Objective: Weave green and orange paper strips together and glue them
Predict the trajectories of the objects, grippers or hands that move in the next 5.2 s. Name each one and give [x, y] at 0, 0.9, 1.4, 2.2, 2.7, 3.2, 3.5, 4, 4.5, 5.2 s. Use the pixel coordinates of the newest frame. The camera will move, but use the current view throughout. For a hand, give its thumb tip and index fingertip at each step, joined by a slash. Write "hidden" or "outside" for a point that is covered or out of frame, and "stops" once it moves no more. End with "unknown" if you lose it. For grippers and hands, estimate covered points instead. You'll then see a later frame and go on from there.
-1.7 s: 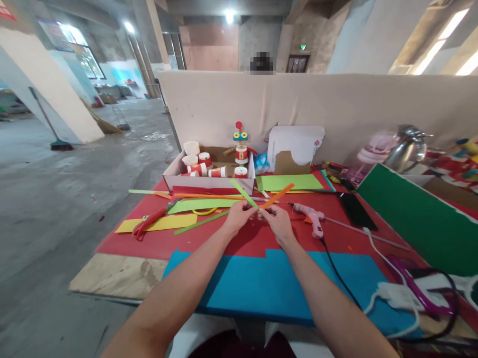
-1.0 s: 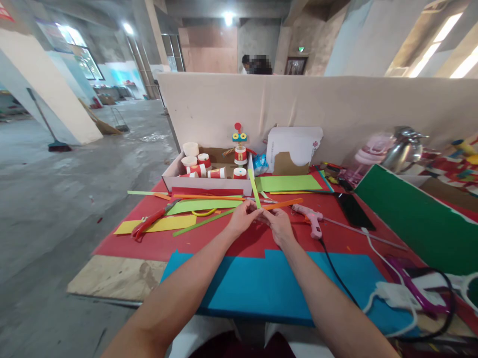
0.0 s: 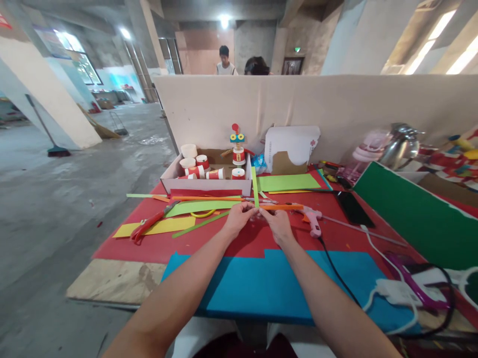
woven green and orange paper strips: [258, 207] [257, 207] [257, 208] [256, 206] [259, 206] [263, 204] [265, 205] [270, 205] [259, 206] [256, 208]
left hand: [260, 208]/[256, 211] [259, 207]/[256, 210] [261, 209]/[256, 211] [255, 207]/[255, 208] [256, 207]/[255, 213] [254, 203]/[251, 206] [250, 198]/[246, 205] [229, 187]/[228, 194] [261, 208]/[257, 207] [258, 206]/[254, 209]
right hand: [258, 207]/[258, 209] [259, 209]/[258, 210] [258, 209]/[257, 206] [256, 207]/[257, 206] [258, 206]/[259, 208] [261, 204]/[263, 206] [264, 202]/[265, 205] [269, 201]/[271, 205] [260, 206]/[261, 206] [261, 208]/[262, 207]

